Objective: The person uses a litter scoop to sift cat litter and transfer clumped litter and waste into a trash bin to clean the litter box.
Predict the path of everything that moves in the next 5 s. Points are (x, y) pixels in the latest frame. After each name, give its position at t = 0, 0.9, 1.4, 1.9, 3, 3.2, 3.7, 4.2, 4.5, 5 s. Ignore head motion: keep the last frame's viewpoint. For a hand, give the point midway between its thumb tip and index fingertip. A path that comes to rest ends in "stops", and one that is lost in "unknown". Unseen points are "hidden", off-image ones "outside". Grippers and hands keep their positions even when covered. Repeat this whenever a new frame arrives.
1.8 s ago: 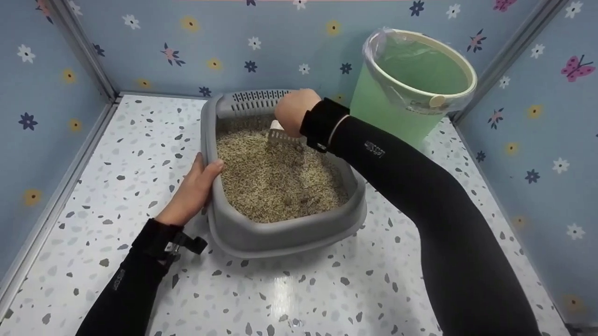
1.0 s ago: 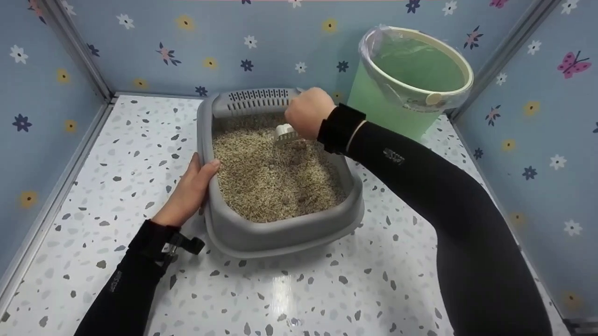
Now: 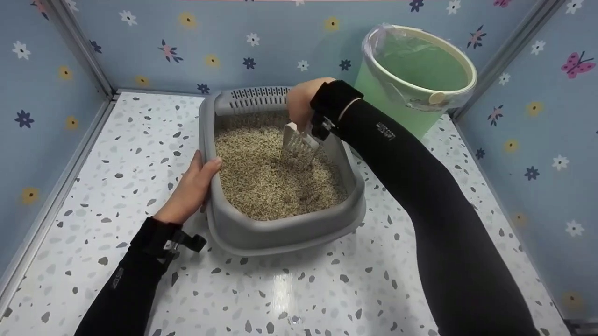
beige slotted litter scoop: (298, 144) (288, 150) (276, 160) (277, 160) (262, 166) (256, 167) (250, 164) (249, 164) (248, 162) (246, 156)
right hand: (299, 115) (299, 128) (289, 143) (293, 146) (281, 154) (276, 155) (274, 153) (273, 152) stops

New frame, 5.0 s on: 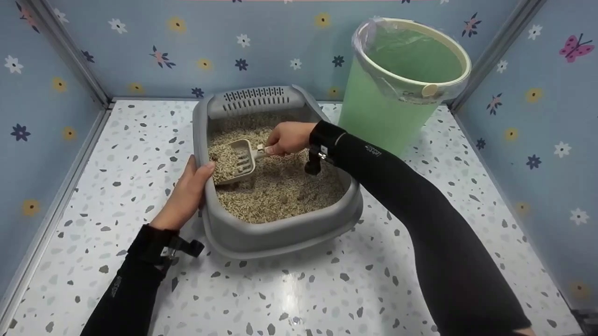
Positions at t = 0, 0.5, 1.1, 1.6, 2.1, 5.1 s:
beige slotted litter scoop: (241, 159) (242, 159) (245, 146) (271, 117) (283, 115) hidden
right hand: (266, 150) (266, 150) (274, 141) (301, 124) (316, 131) unknown

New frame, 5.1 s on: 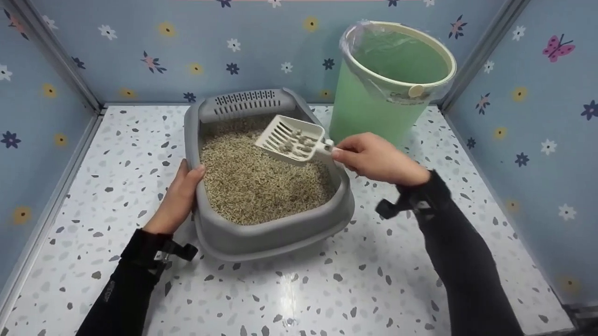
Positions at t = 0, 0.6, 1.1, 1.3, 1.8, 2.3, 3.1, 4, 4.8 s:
beige slotted litter scoop: hidden hidden hidden (301, 152) (315, 110) (388, 43) (396, 54) (374, 23) (266, 136)
clumps of litter waste: hidden hidden hidden (303, 154) (317, 115) (386, 47) (387, 71) hidden hidden

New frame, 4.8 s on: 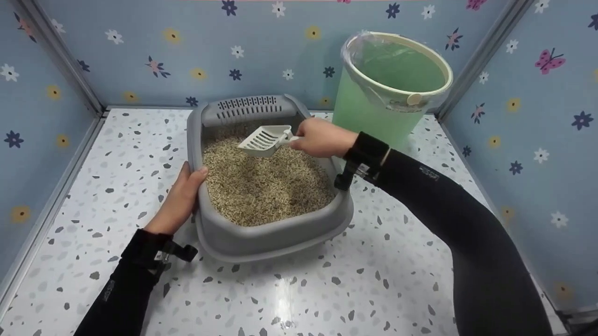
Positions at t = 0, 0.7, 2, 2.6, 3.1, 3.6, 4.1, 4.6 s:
gray plastic litter box: (267, 179) (267, 179) (267, 178) (253, 177) (252, 177) (249, 175) (242, 174) (238, 172)
beige slotted litter scoop: (268, 140) (262, 161) (271, 167) stops
left hand: (192, 156) (191, 156) (202, 170) (185, 158) (178, 184) (165, 179) (152, 171) (146, 161)
right hand: (290, 144) (281, 165) (320, 148) (311, 160) (308, 135) (312, 145) (319, 144) (322, 149)

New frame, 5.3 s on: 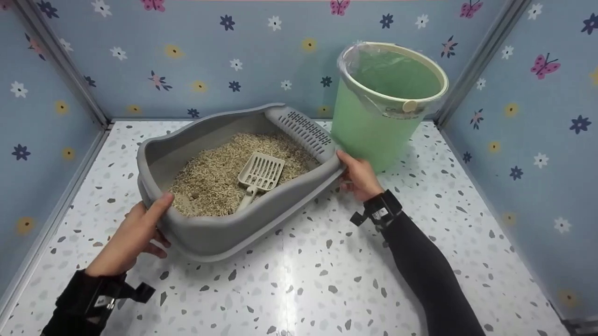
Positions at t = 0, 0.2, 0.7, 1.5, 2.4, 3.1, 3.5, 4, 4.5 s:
gray plastic litter box: (235, 179) (237, 177) (243, 172) (249, 166) (247, 166) (251, 166) (253, 166) (258, 163) (261, 163)
left hand: (163, 193) (160, 184) (155, 178) (154, 167) (178, 180) (212, 187) (217, 186) (204, 170) (209, 174)
right hand: (331, 154) (333, 159) (335, 171) (330, 177) (327, 168) (331, 171) (333, 170) (329, 185) (325, 169)

